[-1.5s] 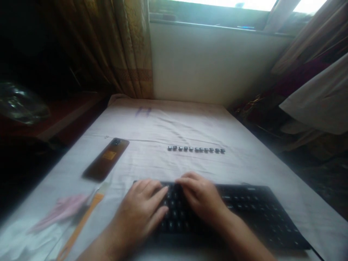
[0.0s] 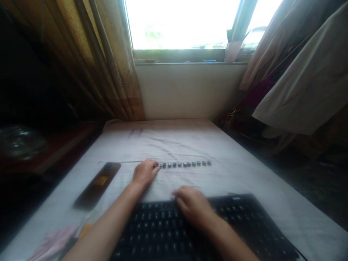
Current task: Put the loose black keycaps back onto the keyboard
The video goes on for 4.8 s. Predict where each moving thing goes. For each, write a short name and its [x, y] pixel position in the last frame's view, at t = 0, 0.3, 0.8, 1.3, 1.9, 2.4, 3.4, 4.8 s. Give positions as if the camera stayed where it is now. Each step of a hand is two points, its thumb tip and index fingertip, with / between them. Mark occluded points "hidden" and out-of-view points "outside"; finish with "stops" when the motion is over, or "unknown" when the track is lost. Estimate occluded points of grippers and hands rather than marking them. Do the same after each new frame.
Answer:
black keycap: [159, 165] [162, 177] [167, 201] [165, 203] [166, 205] [163, 206] [166, 205] hidden
left hand: [160, 167]/[158, 161] [160, 180]/[161, 178] [162, 202]/[166, 201] [159, 203]/[164, 198] [154, 213]/[159, 209] [154, 213]/[159, 208] [158, 218]/[166, 208] [157, 214]/[163, 206]
right hand: [179, 197]/[171, 195] [179, 196]/[171, 191] [172, 201]/[168, 201] [171, 203]/[169, 204] [171, 205]/[170, 206] [170, 205]/[168, 206] [173, 204]/[166, 204] [179, 178]/[171, 178]

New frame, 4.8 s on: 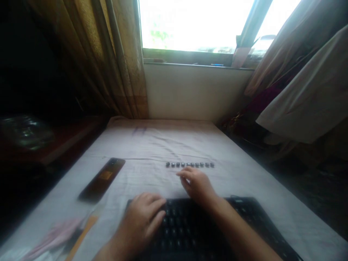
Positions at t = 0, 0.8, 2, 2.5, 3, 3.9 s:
black keycap: [168, 165] [168, 165] [178, 203] [178, 203] [178, 203] hidden
left hand: [162, 211]/[168, 204] [161, 212]/[167, 203] [167, 220]/[175, 204] [170, 219]/[176, 204] [170, 217]/[176, 205] [167, 216]/[175, 203]
right hand: [183, 178]/[175, 177] [170, 165]/[168, 165] [182, 205]/[180, 205] [181, 203]/[178, 203] [184, 206]/[179, 209] [188, 184]/[181, 184]

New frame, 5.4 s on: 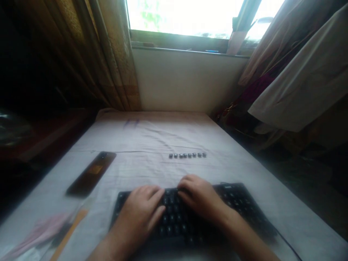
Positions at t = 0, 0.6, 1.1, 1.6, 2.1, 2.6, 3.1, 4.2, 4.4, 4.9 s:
black keycap: [171, 156] [171, 156] [171, 156] [171, 156] [171, 156] [171, 156] [171, 156] [177, 166] [183, 187] [182, 190]
left hand: [160, 205]/[166, 191] [167, 209]/[175, 194] [168, 209]/[174, 194] [169, 209]/[175, 194] [171, 208]/[174, 194] [170, 208]/[174, 196] [167, 206]/[174, 194] [167, 206]/[174, 193] [168, 206]/[174, 192] [171, 209]/[179, 194]
right hand: [182, 192]/[179, 192] [181, 192]/[178, 192] [179, 192]/[175, 192] [185, 190]/[176, 191] [181, 191]/[176, 195] [181, 193]/[176, 196] [183, 167]/[176, 167] [180, 167]/[178, 167] [188, 189]/[185, 188] [186, 191]/[183, 193]

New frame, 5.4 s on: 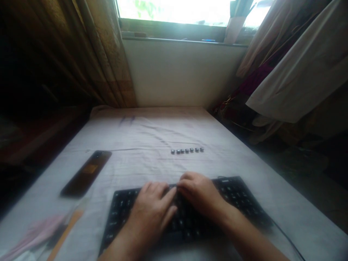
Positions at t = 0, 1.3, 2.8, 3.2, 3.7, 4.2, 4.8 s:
black keycap: [173, 152] [173, 152] [189, 183] stops
left hand: [171, 204]/[176, 190] [171, 204]/[176, 190] [169, 203]/[176, 190] [179, 204]/[187, 190] [181, 203]/[186, 188] stops
right hand: [179, 187]/[178, 189] [189, 166]/[183, 167] [192, 184]/[189, 184] [190, 185]/[188, 186] [190, 186]/[188, 187] [188, 185]/[185, 186] [194, 185]/[185, 183]

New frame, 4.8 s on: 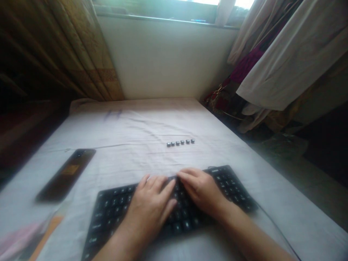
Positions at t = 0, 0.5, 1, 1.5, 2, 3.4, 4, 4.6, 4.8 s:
black keyboard: [175, 203] [175, 203] [175, 203] [175, 203] [170, 205] [154, 210] stops
black keycap: [169, 144] [169, 144] [169, 144] [169, 144] [169, 144] [171, 157] [166, 182] [164, 185] [163, 184]
left hand: [172, 197]/[176, 182] [172, 197]/[176, 183] [172, 197]/[175, 184] [171, 196]/[174, 182] [161, 191]/[163, 178] [167, 159]/[167, 156] [154, 186]/[159, 181] [156, 200]/[162, 188] [157, 200]/[162, 188]
right hand: [184, 178]/[174, 177] [183, 181]/[176, 181] [183, 182]/[176, 184] [204, 166]/[194, 163] [212, 162]/[206, 160] [178, 160]/[172, 153] [170, 181]/[167, 182] [169, 184]/[166, 183] [168, 183]/[165, 183]

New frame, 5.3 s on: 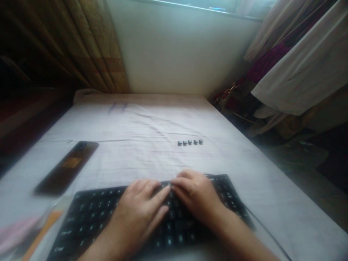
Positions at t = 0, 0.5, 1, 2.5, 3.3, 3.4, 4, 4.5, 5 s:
black keycap: [179, 144] [179, 144] [179, 144] [179, 147] [177, 183] [177, 183] [177, 186] [177, 186] hidden
left hand: [162, 203]/[170, 188] [163, 203]/[170, 188] [163, 203]/[169, 190] [159, 201]/[167, 187] [168, 204]/[175, 188] [169, 204]/[176, 188] [170, 204]/[176, 187] [169, 206]/[176, 188] [171, 204]/[176, 189]
right hand: [175, 184]/[171, 184] [179, 186]/[171, 186] [188, 182]/[175, 182] [183, 149]/[179, 148] [180, 184]/[176, 185] [180, 183]/[175, 185] [192, 184]/[179, 179] [184, 188]/[177, 186] [195, 182]/[183, 183]

